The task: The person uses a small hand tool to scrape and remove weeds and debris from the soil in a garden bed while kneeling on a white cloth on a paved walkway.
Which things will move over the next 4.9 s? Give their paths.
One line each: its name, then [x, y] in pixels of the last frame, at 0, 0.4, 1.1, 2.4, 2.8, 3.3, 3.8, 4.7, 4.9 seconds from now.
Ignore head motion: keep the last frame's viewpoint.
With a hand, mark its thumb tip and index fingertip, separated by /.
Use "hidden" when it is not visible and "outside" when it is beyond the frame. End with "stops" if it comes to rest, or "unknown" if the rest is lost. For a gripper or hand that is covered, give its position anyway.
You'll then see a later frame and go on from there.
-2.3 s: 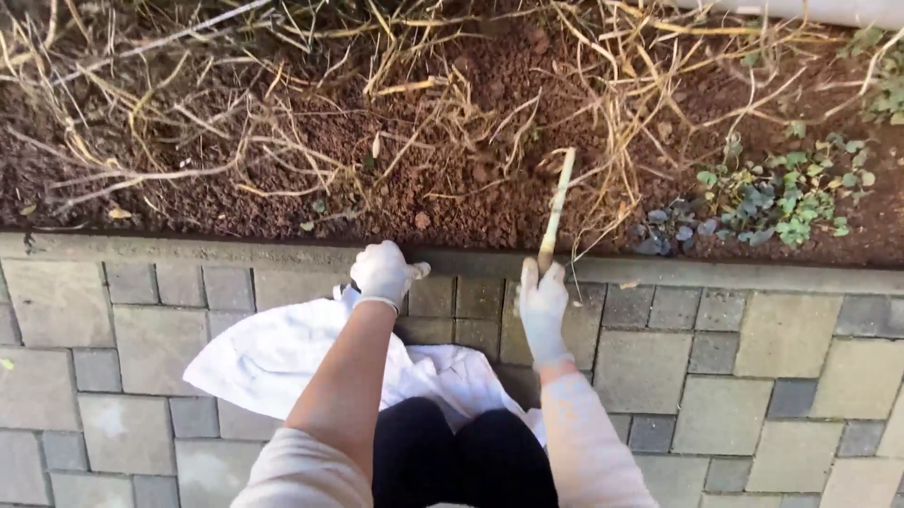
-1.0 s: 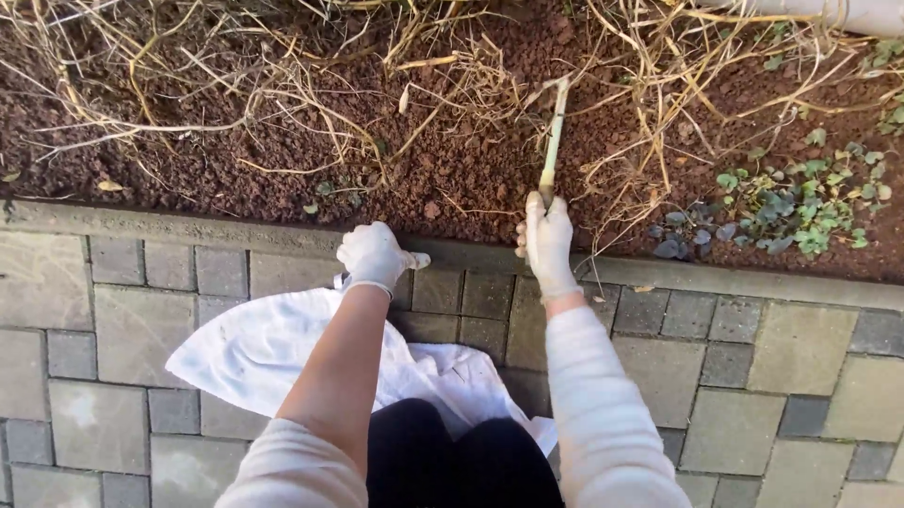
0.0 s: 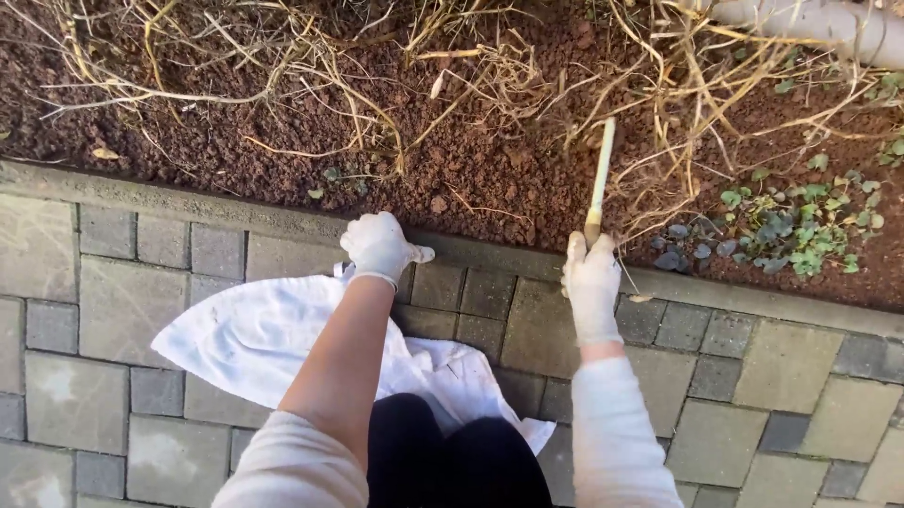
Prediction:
small hand cultivator with wooden handle: [596, 202] [577, 221] [579, 190] [618, 198] [626, 210] [559, 240] [508, 216] [608, 227] [589, 228]
right hand: [578, 232]/[582, 246] [560, 248]/[563, 258] [561, 212]/[563, 223] [600, 240]/[613, 238] [601, 251]/[617, 245] [540, 274]/[549, 279] [492, 257]/[501, 258] [601, 259]/[588, 266] [579, 266]/[587, 265]

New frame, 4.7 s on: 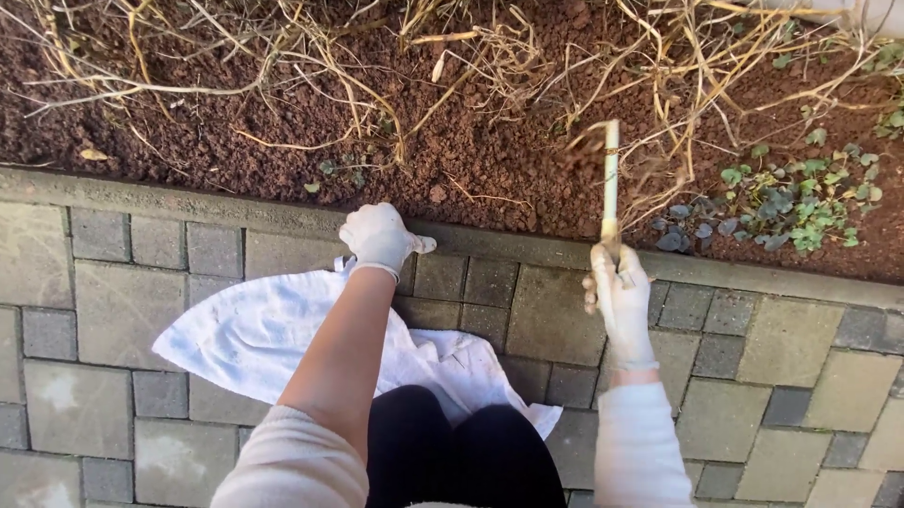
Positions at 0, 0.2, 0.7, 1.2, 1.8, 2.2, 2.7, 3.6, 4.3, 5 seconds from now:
small hand cultivator with wooden handle: [610, 212] [591, 214] [565, 223] [526, 250] [500, 226] [579, 273] [599, 255] [651, 262] [543, 208] [577, 231]
left hand: [398, 237]/[388, 228] [398, 237]/[389, 229] [397, 236]/[390, 232] [397, 235]/[388, 228] [399, 235]/[392, 228] [402, 239]/[392, 231] [418, 246]/[394, 232] [517, 263]/[489, 240] [491, 284]/[465, 264] [475, 268]/[448, 254]
right hand: [604, 244]/[591, 252] [582, 252]/[590, 251] [548, 256]/[555, 257] [517, 295]/[531, 290] [500, 269]/[519, 257] [579, 324]/[602, 303] [597, 298]/[616, 285] [657, 314]/[670, 290] [564, 240]/[560, 227] [607, 262]/[602, 259]

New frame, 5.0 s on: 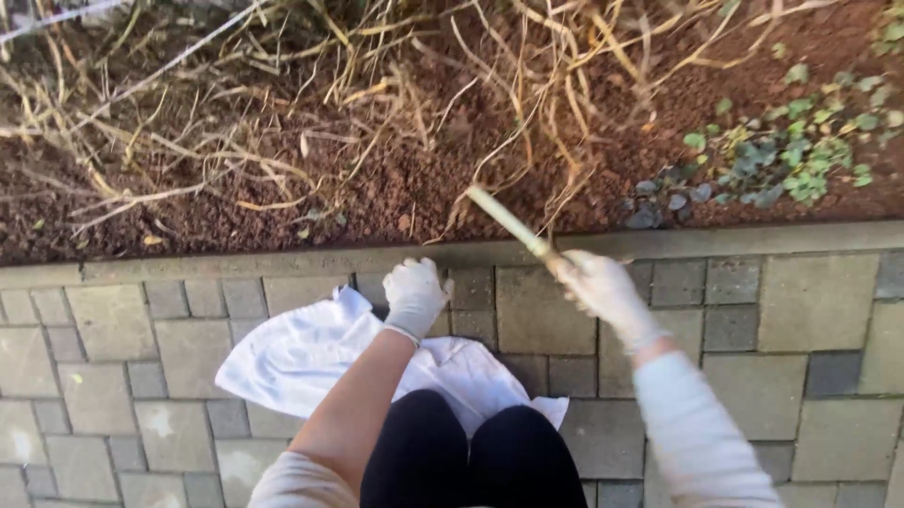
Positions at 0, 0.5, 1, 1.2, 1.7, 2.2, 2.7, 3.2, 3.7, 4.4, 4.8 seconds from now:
small hand cultivator with wooden handle: [525, 236] [642, 195] [731, 115] [704, 161] [720, 135] [730, 76] [744, 70] [743, 135] [618, 212] [631, 180] [665, 173]
left hand: [450, 282]/[424, 273] [496, 264]/[477, 255] [496, 273]/[474, 260] [500, 269]/[474, 258] [505, 268]/[477, 255] [505, 269]/[478, 255] [501, 270]/[477, 256] [493, 271]/[471, 257] [494, 270]/[469, 257] [484, 274]/[464, 259] [482, 274]/[463, 258]
right hand: [552, 261]/[559, 257] [684, 227]/[688, 207] [760, 122]/[780, 145] [743, 174]/[742, 171] [765, 145]/[751, 150] [774, 80]/[770, 89] [786, 84]/[779, 92] [780, 155]/[787, 157] [580, 238]/[578, 247] [613, 201]/[595, 207] [643, 182]/[618, 195]

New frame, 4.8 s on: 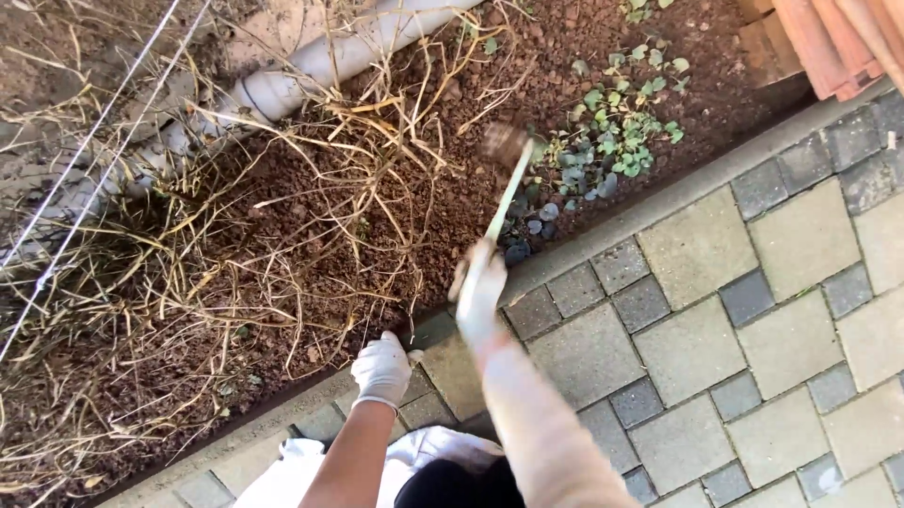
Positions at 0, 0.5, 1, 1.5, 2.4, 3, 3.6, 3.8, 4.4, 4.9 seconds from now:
small hand cultivator with wooden handle: [499, 222] [483, 245] [461, 232] [550, 148] [567, 127] [578, 86] [585, 71] [552, 91] [523, 198] [501, 148]
right hand: [484, 240]/[471, 257] [469, 268]/[456, 287] [449, 256]/[441, 272] [540, 171]/[514, 187] [548, 149]/[531, 169] [566, 107]/[552, 133] [562, 103]/[560, 107] [541, 137]/[550, 136] [537, 241]/[548, 208] [508, 207]/[529, 174]

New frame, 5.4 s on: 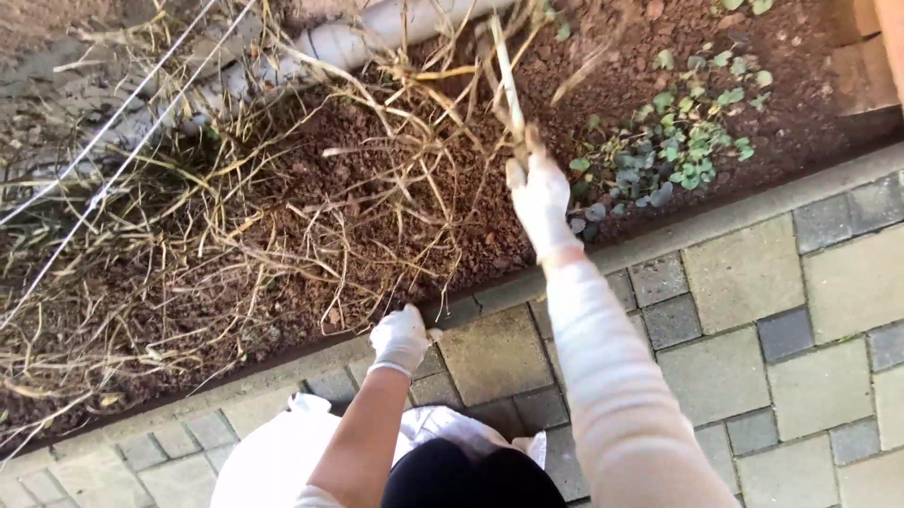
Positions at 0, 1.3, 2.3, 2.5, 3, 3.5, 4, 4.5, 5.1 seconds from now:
small hand cultivator with wooden handle: [514, 106] [517, 284] [475, 330] [401, 352] [352, 190] [345, 188] [357, 280] [279, 261] [346, 356]
left hand: [434, 336]/[409, 327] [432, 338]/[415, 323] [335, 375]/[305, 383] [322, 381]/[300, 386] [299, 382]/[296, 384] [286, 381]/[291, 385] [285, 384]/[293, 386] [298, 386]/[295, 382] [289, 389]/[293, 384]
right hand: [515, 168]/[533, 143] [518, 337]/[533, 310] [494, 381]/[496, 348] [429, 393]/[422, 366] [374, 250]/[382, 240] [380, 235]/[379, 244] [386, 317]/[377, 296] [318, 292]/[293, 266] [387, 381]/[363, 363]

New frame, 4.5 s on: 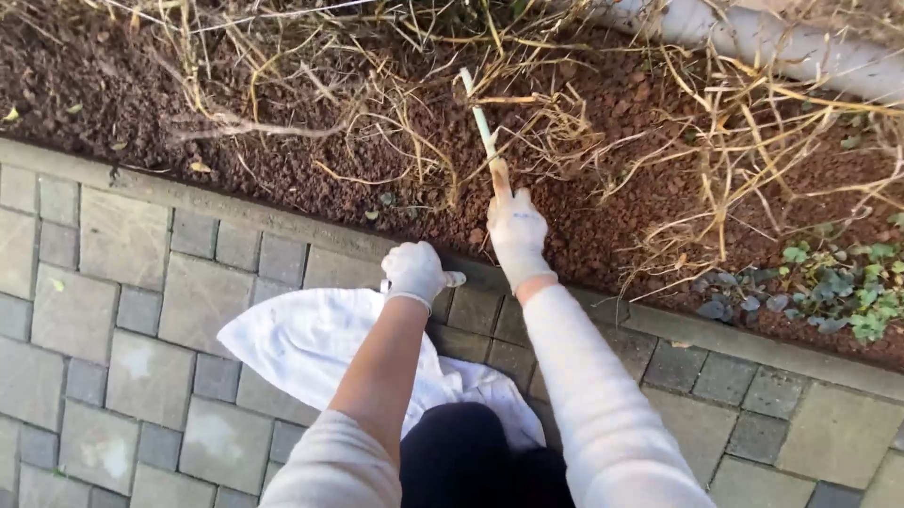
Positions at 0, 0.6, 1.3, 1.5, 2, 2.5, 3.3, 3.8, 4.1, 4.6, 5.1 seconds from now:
small hand cultivator with wooden handle: [490, 150] [499, 273] [555, 300] [615, 317] [678, 334] [784, 377] outside outside outside outside outside
left hand: [435, 270]/[425, 265] [429, 267]/[424, 266] [440, 274]/[430, 267] [455, 279]/[430, 268] [457, 279]/[429, 270] [527, 314]/[502, 294] [612, 315]/[600, 309] [629, 305]/[605, 302] [636, 302]/[605, 300] [655, 309]/[629, 303] [631, 311]/[609, 303]
right hand: [498, 202]/[499, 164] [519, 320]/[516, 290] [577, 369]/[580, 345] [626, 390]/[630, 343] [677, 409]/[682, 389] [760, 419]/[778, 407] [881, 434]/outside outside outside outside [899, 296]/outside

